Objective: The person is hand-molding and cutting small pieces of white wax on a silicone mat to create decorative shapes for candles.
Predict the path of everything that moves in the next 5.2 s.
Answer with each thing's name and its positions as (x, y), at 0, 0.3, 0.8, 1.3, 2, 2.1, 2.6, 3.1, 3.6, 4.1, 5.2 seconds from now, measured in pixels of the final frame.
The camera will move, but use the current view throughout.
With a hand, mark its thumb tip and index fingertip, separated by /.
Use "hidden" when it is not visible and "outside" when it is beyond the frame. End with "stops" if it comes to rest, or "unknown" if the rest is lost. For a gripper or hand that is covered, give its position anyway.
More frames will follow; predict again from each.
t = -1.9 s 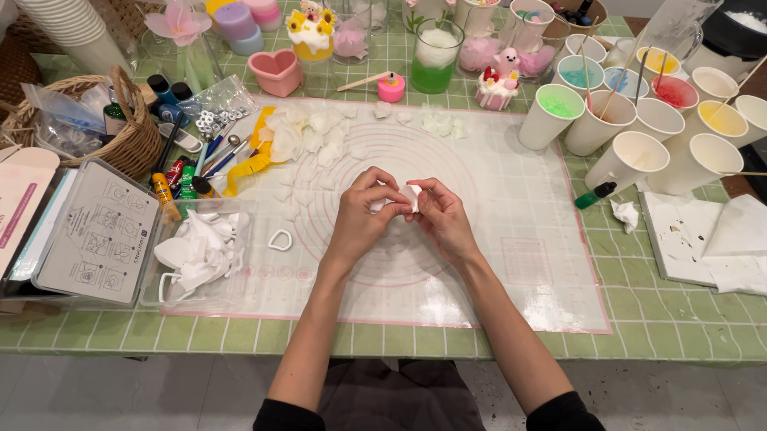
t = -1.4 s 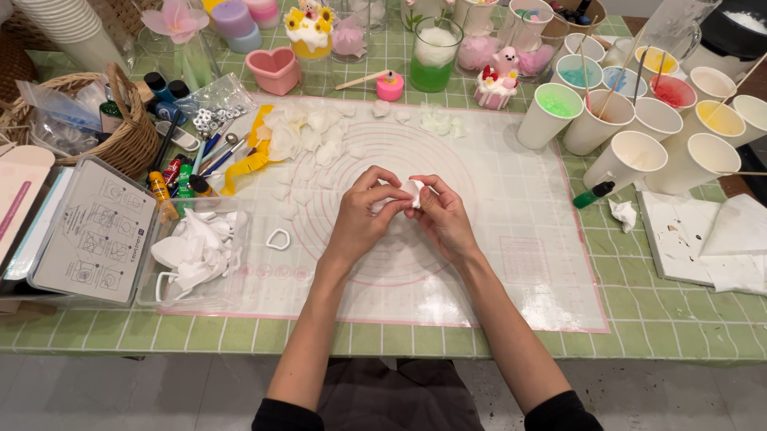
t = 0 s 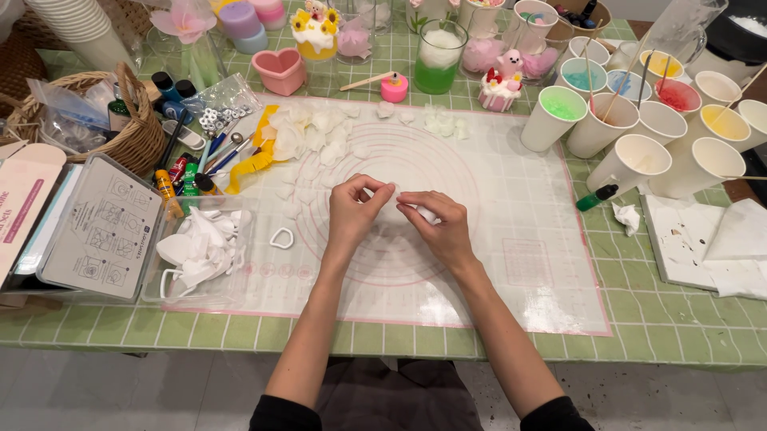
white petal-shaped cutter: (282, 238) (282, 238) (282, 238) (282, 238) (282, 238) (282, 238) (285, 239) (287, 239) (339, 178) (380, 174) (376, 175)
white silicone petal mold half: (427, 214) (429, 212) (428, 210) (430, 212) (433, 206) (434, 206) (444, 204) (442, 203) (442, 204) (445, 202) hidden
white silicone petal mold half: (367, 194) (368, 194) (367, 196) (368, 197) (341, 223) (337, 226) (318, 244) stops
left hand: (391, 187)/(388, 193) (394, 186)/(389, 193) (395, 188)/(388, 193) (398, 190)/(391, 193) (276, 207)/(267, 194) (276, 207)/(262, 188) (315, 246)/(322, 224) (282, 246)/(289, 229) (349, 193)/(341, 173) (387, 183)/(377, 168) (371, 178)/(371, 165)
right hand: (402, 207)/(400, 197) (408, 202)/(407, 194) (404, 201)/(407, 191) (407, 200)/(408, 197) (410, 196)/(409, 191) (410, 196)/(410, 191) (422, 189)/(417, 186) (421, 190)/(415, 188) (423, 190)/(417, 188) (427, 189)/(421, 188) (378, 184)/(386, 172)

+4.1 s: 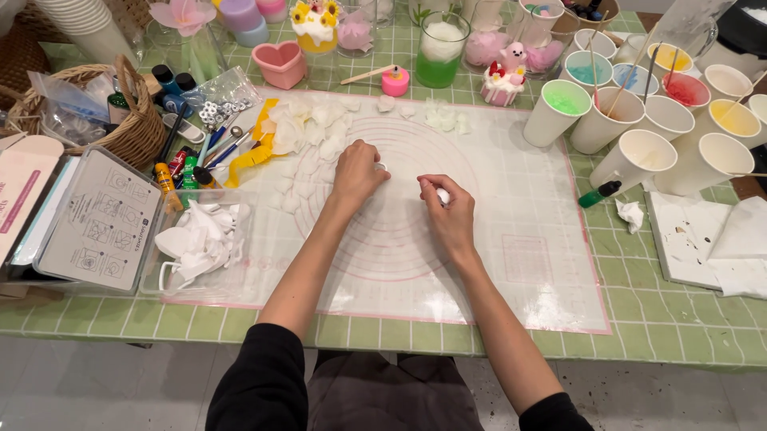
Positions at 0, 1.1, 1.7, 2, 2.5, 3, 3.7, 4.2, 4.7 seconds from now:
white petal-shaped cutter: (379, 166) (374, 167) (374, 171) (371, 172) (371, 175) hidden hidden (359, 156) (347, 151)
white silicone petal mold half: (442, 195) hidden hidden hidden hidden hidden hidden hidden (365, 176)
left hand: (385, 176)/(376, 161) (369, 170)/(369, 157) (369, 174)/(366, 165) (365, 178)/(361, 167) (364, 165)/(366, 158) (377, 176)/(378, 166) (377, 175)/(370, 162) (356, 148)/(351, 142) (348, 155)/(341, 147)
right hand: (424, 181)/(418, 181) (376, 177)/(384, 164) (373, 184)/(383, 171) (370, 185)/(381, 174) (389, 177)/(394, 161) (393, 198)/(401, 172) (392, 204)/(402, 176) (372, 189)/(382, 162) (349, 174)/(351, 174)

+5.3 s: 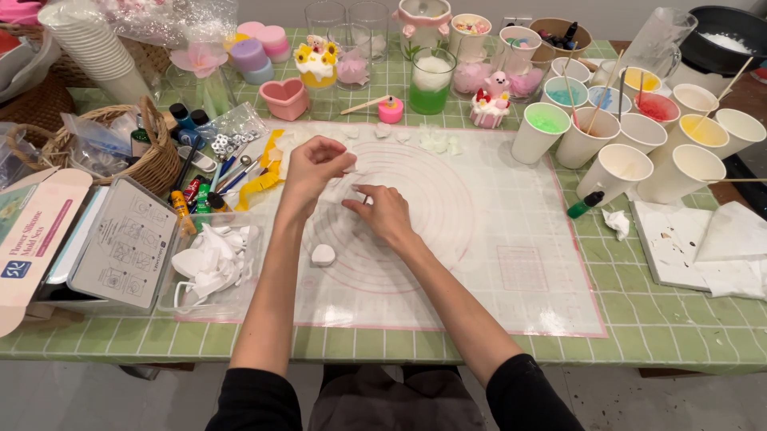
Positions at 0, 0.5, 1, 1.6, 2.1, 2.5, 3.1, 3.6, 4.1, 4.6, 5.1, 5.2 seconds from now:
white petal-shaped cutter: (350, 165) (385, 169) (415, 174) (418, 177) (419, 177) (384, 161) (358, 193) (339, 217) stops
white silicone petal mold half: hidden hidden hidden (427, 210) (432, 211) (433, 212) (424, 213) (424, 206) (422, 209) (411, 193) stops
thin white wax petal: hidden (386, 169) (416, 176) (419, 179) (419, 179) (416, 192) (399, 202) (420, 203) (415, 197) (409, 191) stops
left hand: (351, 161)/(345, 153) (380, 169)/(383, 163) (412, 179)/(415, 177) (417, 183)/(420, 180) (419, 187)/(419, 180) (384, 175)/(377, 150) (392, 202)/(391, 201) (419, 208)/(415, 201) (418, 205)/(412, 200) (406, 190)/(400, 185) (407, 193)/(398, 191) (404, 195)/(398, 192)
right hand: (345, 203)/(354, 188) (397, 174)/(400, 148) (420, 183)/(416, 170) (424, 185)/(418, 173) (428, 186)/(421, 175) (422, 193)/(419, 188) (409, 198)/(398, 195) (433, 183)/(412, 176) (430, 183)/(407, 175) (427, 184)/(411, 173) (411, 197)/(402, 186) (412, 195)/(401, 189)

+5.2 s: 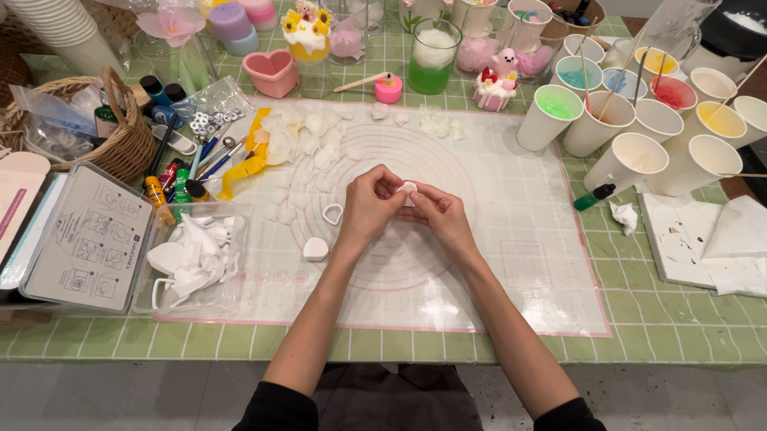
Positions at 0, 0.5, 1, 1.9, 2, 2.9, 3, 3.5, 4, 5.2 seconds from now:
white silicone petal mold half: (407, 192) (411, 189) (411, 188) (426, 190) (430, 189) (433, 192) (433, 193) (432, 193) (426, 187) (415, 192)
white silicone petal mold half: (315, 249) (315, 249) (342, 212) (425, 185) (433, 185) (434, 185) (434, 186) (432, 186) (427, 178) (416, 185)
left hand: (406, 192)/(399, 189) (315, 221)/(313, 212) (349, 227)/(342, 195) (430, 201)/(418, 176) (434, 203)/(421, 173) (429, 190)/(431, 185) (428, 192)/(431, 185) (426, 192)/(429, 188) (424, 186)/(423, 175) (411, 182)/(404, 176)
right hand: (414, 193)/(402, 183) (424, 186)/(410, 178) (430, 184)/(411, 181) (437, 187)/(423, 175) (441, 186)/(428, 171) (439, 191)/(437, 183) (439, 191)/(438, 184) (440, 190)/(437, 187) (429, 196)/(433, 168) (421, 195)/(416, 174)

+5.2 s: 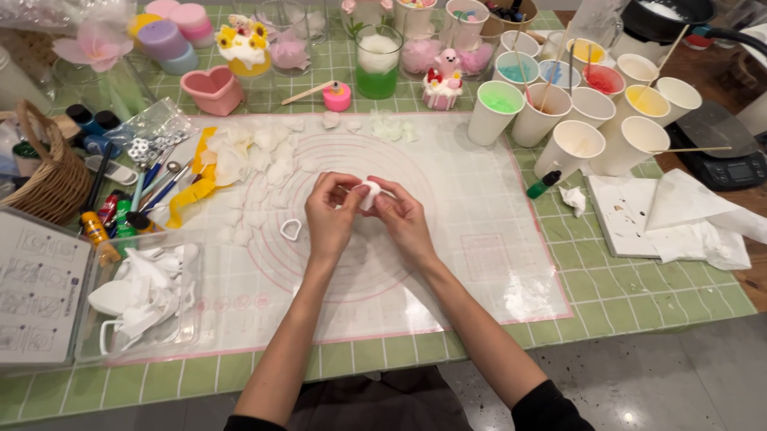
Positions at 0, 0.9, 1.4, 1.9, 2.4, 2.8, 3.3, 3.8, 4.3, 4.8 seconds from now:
white petal-shaped cutter: (290, 229) (290, 229) (290, 229) (290, 229) (290, 229) (290, 229) (290, 229) (290, 229) (271, 219) (347, 233)
white silicone petal mold half: (370, 196) (376, 188) (385, 203) (396, 214) (393, 216) (395, 215) (393, 220) hidden hidden hidden
white silicone petal mold half: (368, 189) (342, 193) (321, 193) (330, 200) (330, 201) (332, 202) (299, 201) hidden hidden hidden
thin white wax petal: hidden (367, 187) (351, 178) (357, 188) (356, 191) (358, 191) (331, 191) hidden hidden hidden
left hand: (364, 187)/(357, 182) (369, 197)/(367, 181) (345, 180)/(342, 183) (356, 189)/(352, 196) (355, 191)/(350, 202) (356, 191)/(349, 200) (330, 192)/(323, 194) (277, 243)/(254, 223) (285, 235)/(264, 214) (351, 252)/(341, 227)
right hand: (376, 198)/(369, 178) (388, 187)/(375, 176) (393, 185)/(387, 191) (371, 202)/(371, 195) (369, 205)/(365, 196) (368, 205)/(367, 196) (365, 209)/(360, 193) (373, 196)/(366, 194) (388, 184)/(379, 186) (361, 221)/(358, 212)

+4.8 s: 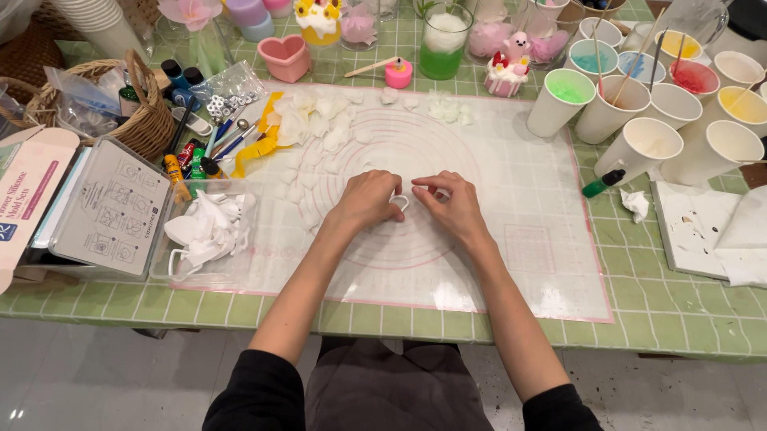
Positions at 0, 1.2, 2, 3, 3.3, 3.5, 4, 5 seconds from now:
white petal-shaped cutter: (399, 202) (396, 203) (406, 205) (404, 166) (419, 144) (427, 143) (431, 146) (423, 141)
white silicone petal mold half: hidden hidden (432, 205) (436, 195) (445, 178) (449, 177) (451, 177) (440, 180)
white silicone petal mold half: hidden hidden hidden (372, 168) (387, 156) (394, 153) (400, 155) (404, 158)
thin white wax petal: hidden hidden hidden (405, 168) (420, 147) stops
left hand: (400, 221)/(395, 195) (389, 208)/(391, 195) (403, 208)/(400, 196) (401, 163)/(399, 161) (415, 147)/(421, 147) (421, 144)/(427, 145) (425, 146)/(431, 151) (428, 146)/(427, 127)
right hand: (415, 191)/(413, 182) (401, 213)/(407, 207) (409, 221)/(412, 192) (404, 194)/(408, 150) (416, 165)/(425, 133) (420, 162)/(430, 132) (423, 162)/(435, 136) (435, 154)/(425, 149)

